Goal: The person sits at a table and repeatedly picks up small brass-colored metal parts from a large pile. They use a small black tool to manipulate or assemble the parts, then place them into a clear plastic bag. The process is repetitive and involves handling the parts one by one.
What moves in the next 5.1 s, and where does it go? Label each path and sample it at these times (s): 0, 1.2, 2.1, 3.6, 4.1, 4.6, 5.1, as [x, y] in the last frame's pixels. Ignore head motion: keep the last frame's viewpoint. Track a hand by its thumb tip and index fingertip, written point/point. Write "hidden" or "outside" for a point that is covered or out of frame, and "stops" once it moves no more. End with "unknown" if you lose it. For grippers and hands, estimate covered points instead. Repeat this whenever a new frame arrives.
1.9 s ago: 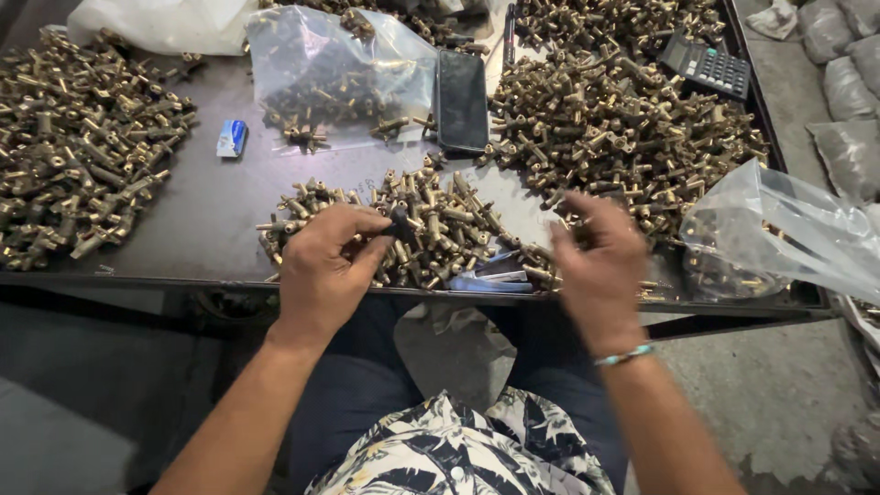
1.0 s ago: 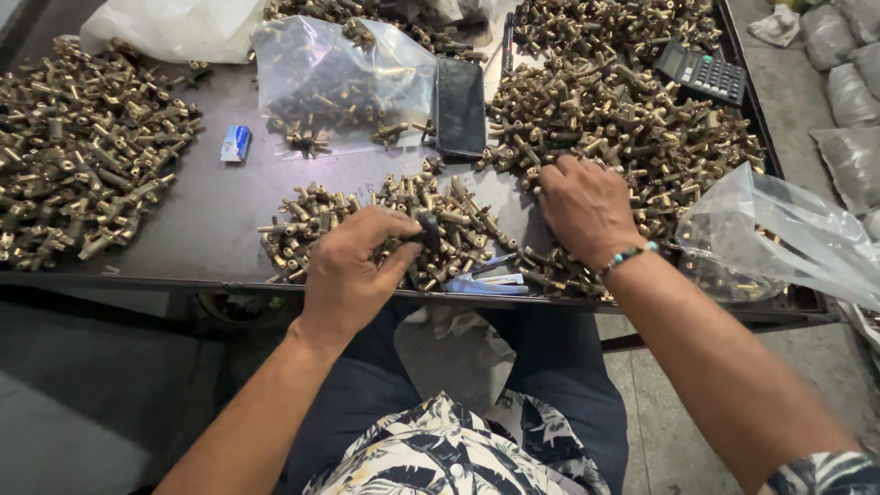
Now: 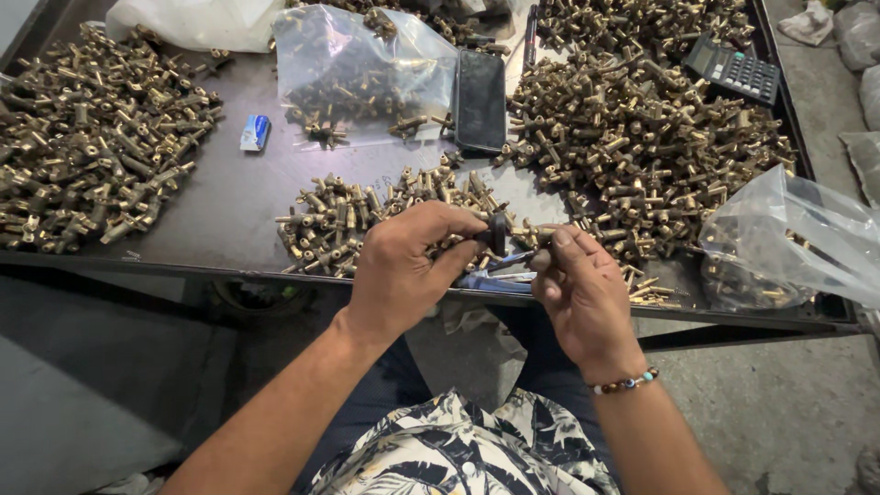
small black knob tool: [495, 234] [481, 259] [434, 239] [408, 213] [420, 220] [440, 226] [484, 235]
brass valve part: [536, 234] [508, 260] [463, 240] [445, 198] hidden hidden hidden
brass valve part: hidden hidden hidden hidden hidden [580, 187] [523, 244]
left hand: [477, 248]/[479, 227] [461, 269]/[464, 256] [417, 248]/[416, 229] [412, 229]/[393, 202] [416, 235]/[405, 221] [434, 236]/[423, 220] [469, 246]/[473, 226]
right hand: [563, 235]/[546, 233] [522, 255]/[513, 273] [480, 234]/[476, 245] [446, 208]/[446, 204] [559, 191]/[560, 177] [555, 198]/[575, 193] [525, 258]/[530, 237]

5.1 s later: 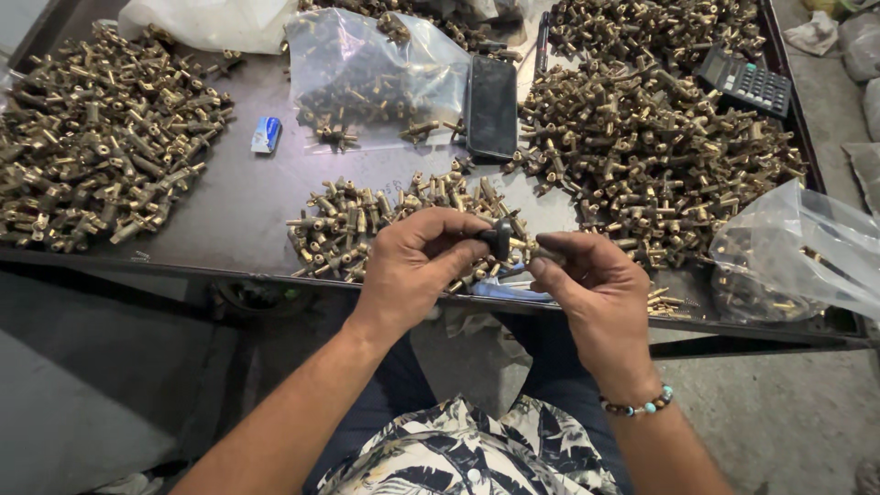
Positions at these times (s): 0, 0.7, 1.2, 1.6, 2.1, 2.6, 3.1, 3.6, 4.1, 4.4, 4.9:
small black knob tool: [498, 239] [496, 261] [470, 251] [407, 201] [431, 216] [455, 228] [521, 252] [521, 257] [500, 271] [515, 279] [453, 226]
brass valve part: [536, 249] [529, 261] [505, 252] [440, 209] hidden hidden hidden hidden hidden hidden hidden
brass valve part: hidden hidden hidden hidden hidden [608, 232] [558, 257] [554, 260] [530, 274] [532, 280] [478, 213]
left hand: [482, 250]/[487, 230] [482, 265]/[490, 248] [454, 259]/[455, 247] [394, 213]/[389, 201] [416, 228]/[412, 216] [439, 242]/[437, 227] [504, 259]/[506, 239] [502, 265]/[506, 244] [485, 274]/[487, 262] [489, 295]/[495, 280] [440, 238]/[434, 222]
right hand: [538, 263]/[543, 242] [527, 277]/[542, 247] [529, 255]/[523, 250] [457, 214]/[461, 181] [597, 244]/[606, 227] [604, 229]/[618, 222] [568, 264]/[554, 250] [560, 268]/[547, 254] [525, 287]/[520, 274] [542, 278]/[536, 301] [503, 223]/[513, 191]

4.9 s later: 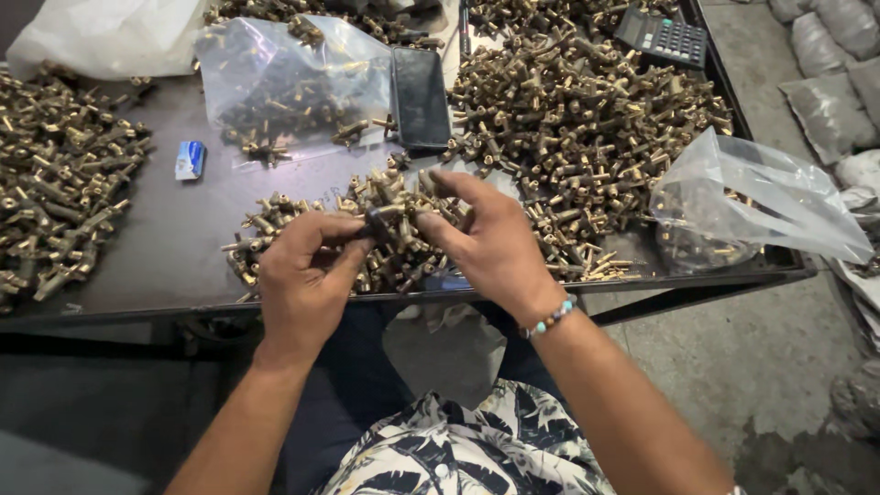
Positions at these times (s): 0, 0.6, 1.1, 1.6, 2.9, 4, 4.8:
small black knob tool: [374, 227] [406, 230] [425, 238] [428, 242] [452, 233] [435, 243] [370, 218]
brass valve part: hidden [490, 222] [486, 222] [496, 221] [487, 215] [464, 240] [440, 207]
left hand: [364, 241]/[353, 226] [395, 245]/[387, 228] [412, 254]/[407, 235] [416, 256]/[411, 238] [442, 248]/[439, 229] [417, 240]/[419, 227] [358, 228]/[353, 211]
right hand: [424, 216]/[432, 181] [493, 220]/[502, 208] [487, 232]/[495, 219] [498, 225]/[497, 202] [502, 219]/[494, 211] [462, 257]/[462, 238] [458, 204]/[450, 206]

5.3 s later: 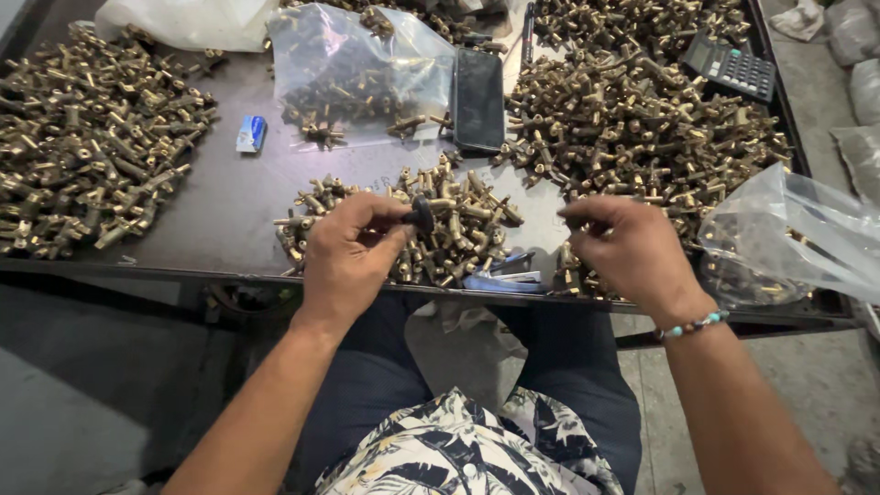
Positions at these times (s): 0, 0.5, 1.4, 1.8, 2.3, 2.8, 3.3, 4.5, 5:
small black knob tool: [419, 216] [459, 248] [514, 246] [494, 262] [505, 270] [433, 211] [425, 217] [518, 263] [515, 259]
brass valve part: [577, 224] [554, 236] [543, 248] [524, 262] [535, 270] [516, 224] hidden hidden hidden
brass valve part: hidden hidden hidden hidden hidden hidden [613, 233] [556, 251] [547, 258]
left hand: [407, 228]/[404, 213] [444, 257]/[446, 237] [495, 258]/[500, 237] [481, 254]/[485, 248] [483, 281]/[491, 263] [421, 225]/[413, 209] [414, 227]/[407, 214] [502, 277]/[503, 258] [495, 270]/[496, 249]
right hand: [571, 238]/[565, 211] [553, 251]/[561, 237] [549, 263]/[547, 243] [532, 275]/[534, 255] [539, 273]/[529, 265] [526, 232]/[519, 217] [616, 240]/[628, 216] [568, 257]/[561, 236] [540, 269]/[543, 248]

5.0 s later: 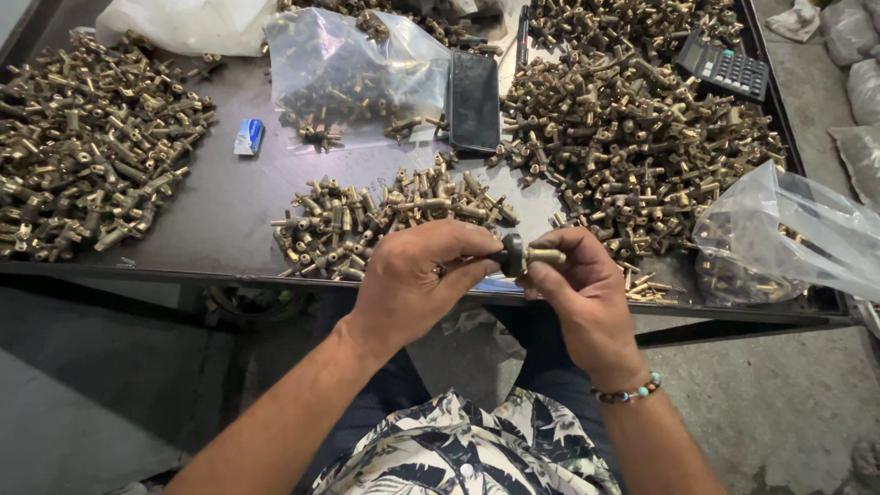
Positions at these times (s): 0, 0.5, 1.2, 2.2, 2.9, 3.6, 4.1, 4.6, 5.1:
small black knob tool: [510, 256] [493, 262] [450, 222] [460, 224] [467, 217] [461, 223] [456, 239] [451, 231] [411, 216]
brass valve part: [543, 256] [524, 265] [530, 228] hidden hidden hidden hidden hidden hidden
brass valve part: hidden hidden hidden hidden [509, 215] [495, 222] [484, 233] [474, 231] hidden
left hand: [491, 267]/[492, 247] [479, 260]/[483, 254] [438, 236]/[433, 220] [449, 237]/[444, 217] [455, 232]/[450, 213] [447, 233]/[445, 216] [440, 237]/[445, 228] [430, 245]/[432, 227] [399, 229]/[392, 211]
right hand: [536, 267]/[539, 247] [521, 276]/[527, 260] [527, 225]/[526, 215] [554, 221]/[579, 204] [516, 214]/[510, 205] [509, 224]/[501, 215] [484, 252]/[482, 237] [481, 222]/[472, 227] [524, 167]/[542, 145]

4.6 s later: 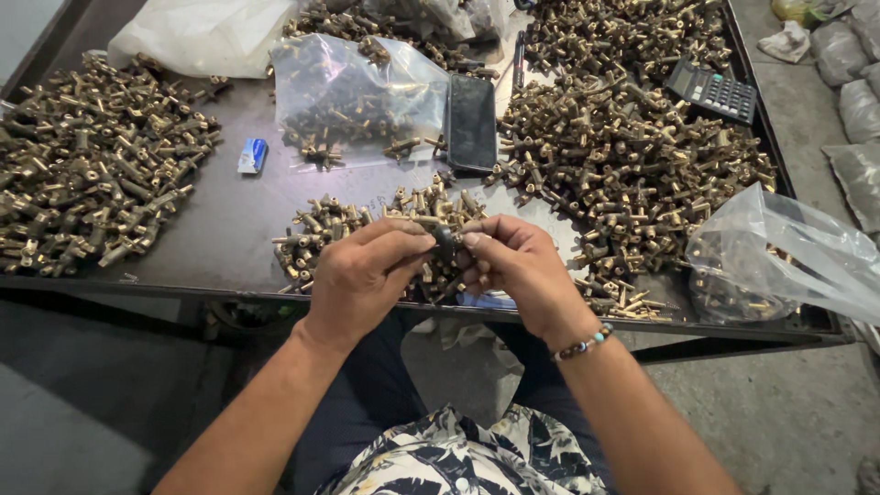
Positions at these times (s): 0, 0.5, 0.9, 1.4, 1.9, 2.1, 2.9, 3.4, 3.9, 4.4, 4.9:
small black knob tool: [443, 245] [405, 230] [421, 240] [465, 247] [477, 258] [475, 262] [404, 223] [424, 248] [467, 238] stops
brass valve part: hidden hidden hidden [495, 250] [499, 257] [504, 261] [479, 233] hidden hidden hidden hidden
brass valve part: hidden hidden hidden hidden hidden hidden hidden hidden [512, 226] [507, 241] [497, 243]
left hand: [423, 258]/[425, 242] [394, 243]/[386, 225] [410, 255]/[407, 233] [449, 258]/[451, 240] [462, 265]/[464, 247] [462, 263]/[463, 253] [393, 236]/[388, 217] [412, 257]/[410, 240] [450, 250]/[451, 228] [456, 247]/[458, 226] [456, 243]/[460, 230]
right hand: [473, 236]/[464, 241] [515, 183]/[532, 162] [521, 182]/[533, 175] [496, 267]/[495, 256] [497, 272]/[492, 258] [499, 271]/[498, 253] [487, 244]/[483, 236] [511, 204]/[538, 196] [530, 232]/[521, 219] [523, 239]/[508, 241] [504, 248]/[492, 238]

